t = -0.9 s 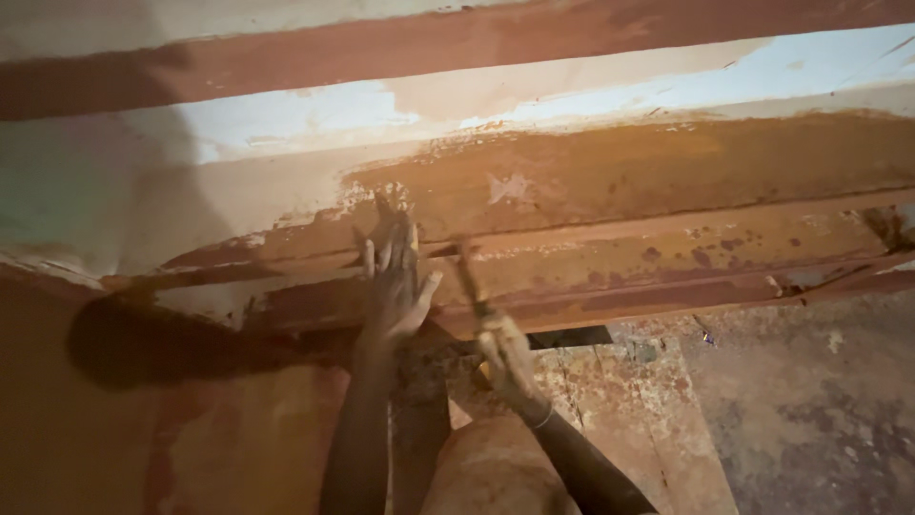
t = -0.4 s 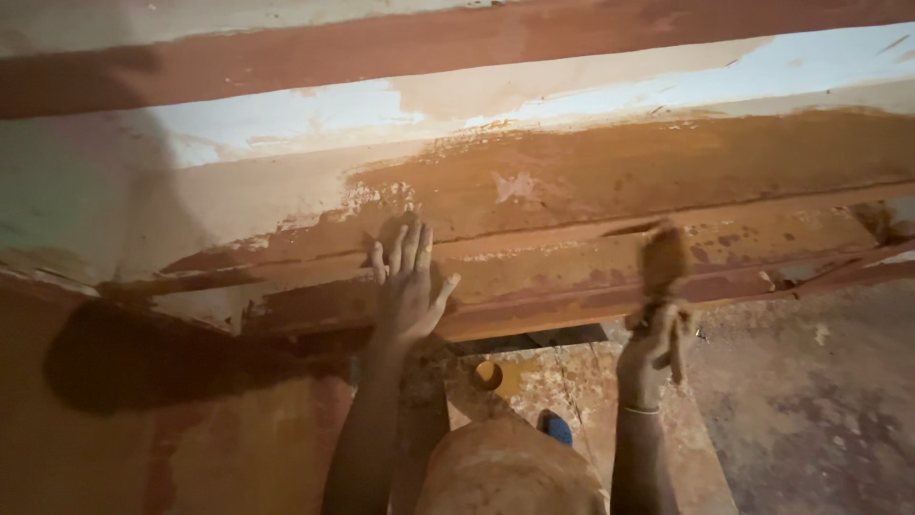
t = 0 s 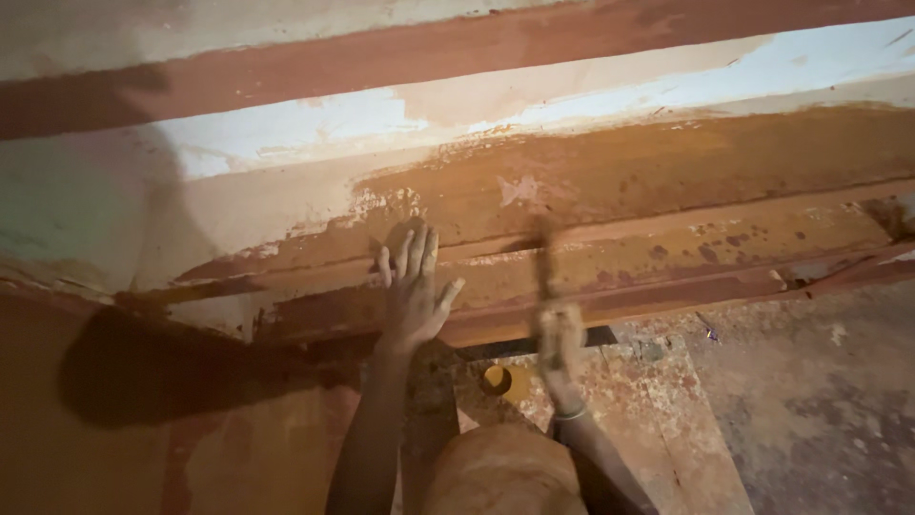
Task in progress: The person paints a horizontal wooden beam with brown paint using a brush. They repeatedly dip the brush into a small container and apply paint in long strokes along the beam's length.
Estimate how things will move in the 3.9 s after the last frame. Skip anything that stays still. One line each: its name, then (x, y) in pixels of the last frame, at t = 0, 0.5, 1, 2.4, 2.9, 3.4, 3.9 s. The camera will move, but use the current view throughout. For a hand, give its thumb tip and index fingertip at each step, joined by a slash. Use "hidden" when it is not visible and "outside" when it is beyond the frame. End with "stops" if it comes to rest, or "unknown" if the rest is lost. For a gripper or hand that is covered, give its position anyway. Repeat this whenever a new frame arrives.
paint brush: (545, 280) (609, 280) (562, 277) (672, 258) (715, 257) (692, 254) (771, 253)
left hand: (462, 282)/(430, 231) (458, 281)/(430, 231) (462, 277)/(429, 232) (465, 261)/(424, 229) (468, 257)/(422, 225) (581, 262)/(546, 222) (588, 259)/(553, 219)
right hand: (551, 310)/(546, 309) (614, 300)/(604, 299) (574, 314)/(570, 313) (680, 296)/(672, 293) (717, 285)/(711, 280) (714, 292)/(706, 286) (768, 273)/(758, 280)

